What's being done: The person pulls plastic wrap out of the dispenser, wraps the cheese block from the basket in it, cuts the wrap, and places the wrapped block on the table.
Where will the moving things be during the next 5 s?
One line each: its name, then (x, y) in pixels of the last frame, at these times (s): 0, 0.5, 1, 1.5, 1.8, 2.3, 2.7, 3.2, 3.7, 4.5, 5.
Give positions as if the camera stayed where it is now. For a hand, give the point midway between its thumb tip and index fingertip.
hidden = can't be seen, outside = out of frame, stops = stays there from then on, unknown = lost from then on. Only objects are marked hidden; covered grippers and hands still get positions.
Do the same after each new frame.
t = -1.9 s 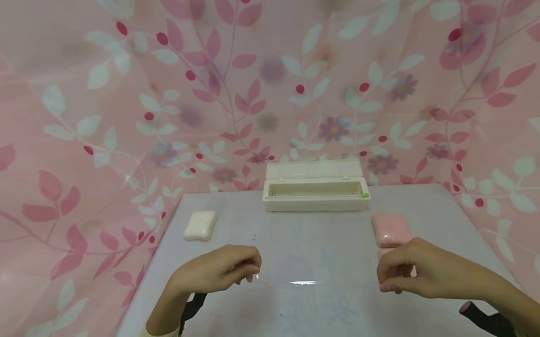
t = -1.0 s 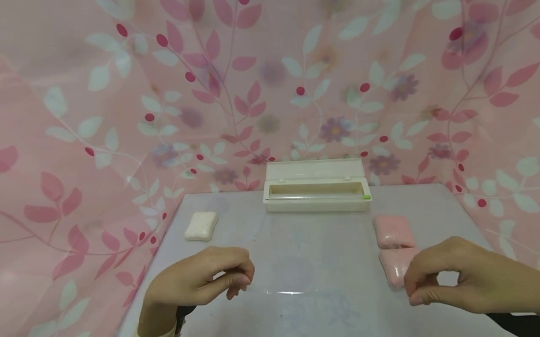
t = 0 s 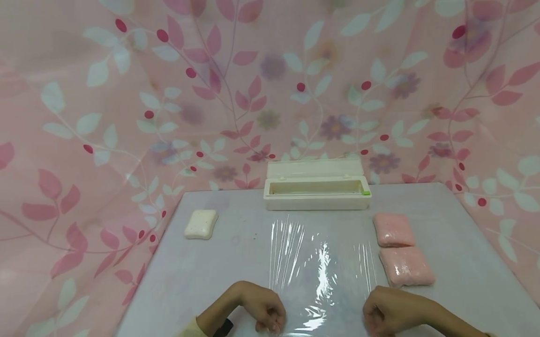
white cheese block: (201, 224) (201, 224) (201, 224) (201, 224) (204, 222) (204, 224) (215, 225) (259, 230) (307, 253) (322, 267) (323, 267)
left hand: (273, 335) (274, 336) (269, 315) (213, 217) (205, 222) (204, 226) (216, 226) (261, 235) (310, 260) (327, 275) (324, 276)

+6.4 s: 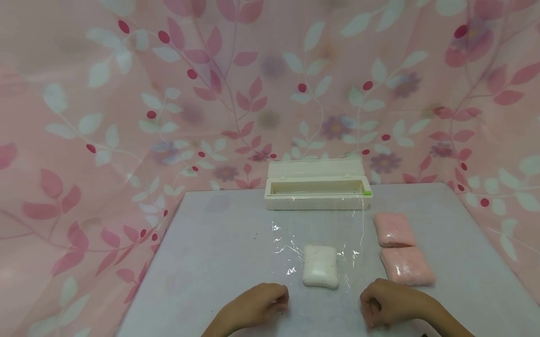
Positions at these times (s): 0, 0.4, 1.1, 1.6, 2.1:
left hand: (282, 309) (285, 261) (288, 256) (300, 268) (309, 280)
right hand: (371, 325) (363, 269) (353, 258) (339, 257) (329, 271)

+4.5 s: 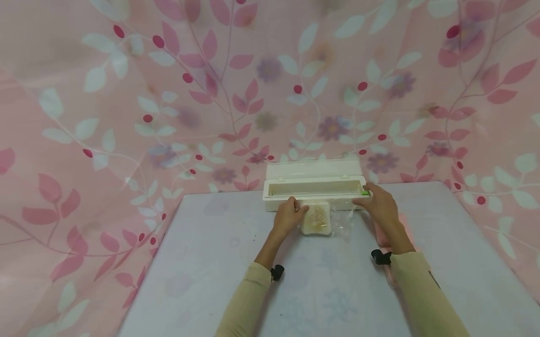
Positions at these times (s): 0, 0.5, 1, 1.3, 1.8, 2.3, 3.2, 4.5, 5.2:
green cutter slider: (365, 192) (365, 192) (364, 192) (366, 192) (355, 192) (265, 197) hidden (265, 196) (265, 196)
left hand: (301, 209) (302, 208) (362, 194) (366, 194) (354, 195) (262, 197) (278, 202) (285, 215) (293, 232)
right hand: (357, 194) (358, 194) (363, 194) (363, 194) (359, 193) (358, 195) (355, 195) (356, 214) (347, 228)

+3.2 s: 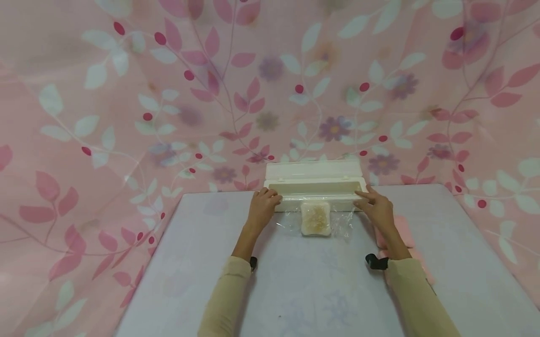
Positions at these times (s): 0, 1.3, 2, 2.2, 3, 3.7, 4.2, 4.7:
white cheese block: (316, 218) (316, 218) (316, 218) (316, 218) (317, 227) (314, 237) (314, 271) (313, 280)
clear plastic wrap sheet: (316, 218) (316, 222) (316, 226) (317, 227) (317, 226) (315, 236) (315, 271) (315, 280)
left hand: (278, 202) (286, 216) (294, 232) (297, 237) (293, 227) (302, 223) (316, 249) (319, 254)
right hand: (356, 196) (357, 216) (348, 229) (340, 231) (337, 233) (326, 247) (314, 298) (318, 313)

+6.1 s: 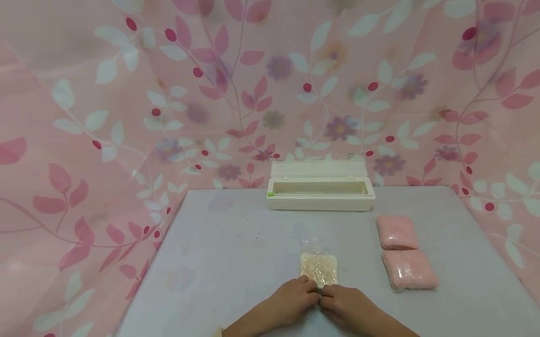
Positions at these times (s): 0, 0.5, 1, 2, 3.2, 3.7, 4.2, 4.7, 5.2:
white cheese block: (319, 272) (319, 273) (319, 277) (320, 277) (320, 274) (314, 266) (314, 264) (318, 262) (317, 261)
left hand: (314, 305) (315, 293) (313, 279) (314, 281) (334, 285) (317, 280) (312, 281) (313, 267) (315, 279)
right hand: (319, 311) (320, 293) (320, 278) (321, 289) (350, 256) (355, 257) (357, 259) (352, 262) (337, 282)

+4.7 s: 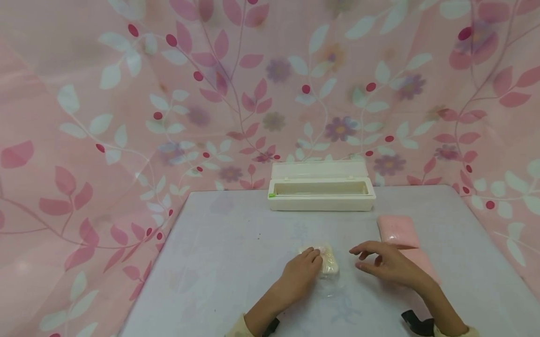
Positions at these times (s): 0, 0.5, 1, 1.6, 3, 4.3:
left hand: (315, 267) (317, 279) (318, 284) (317, 274) (310, 278) unknown
right hand: (353, 262) (339, 281) (326, 288) (325, 278) (323, 275) unknown

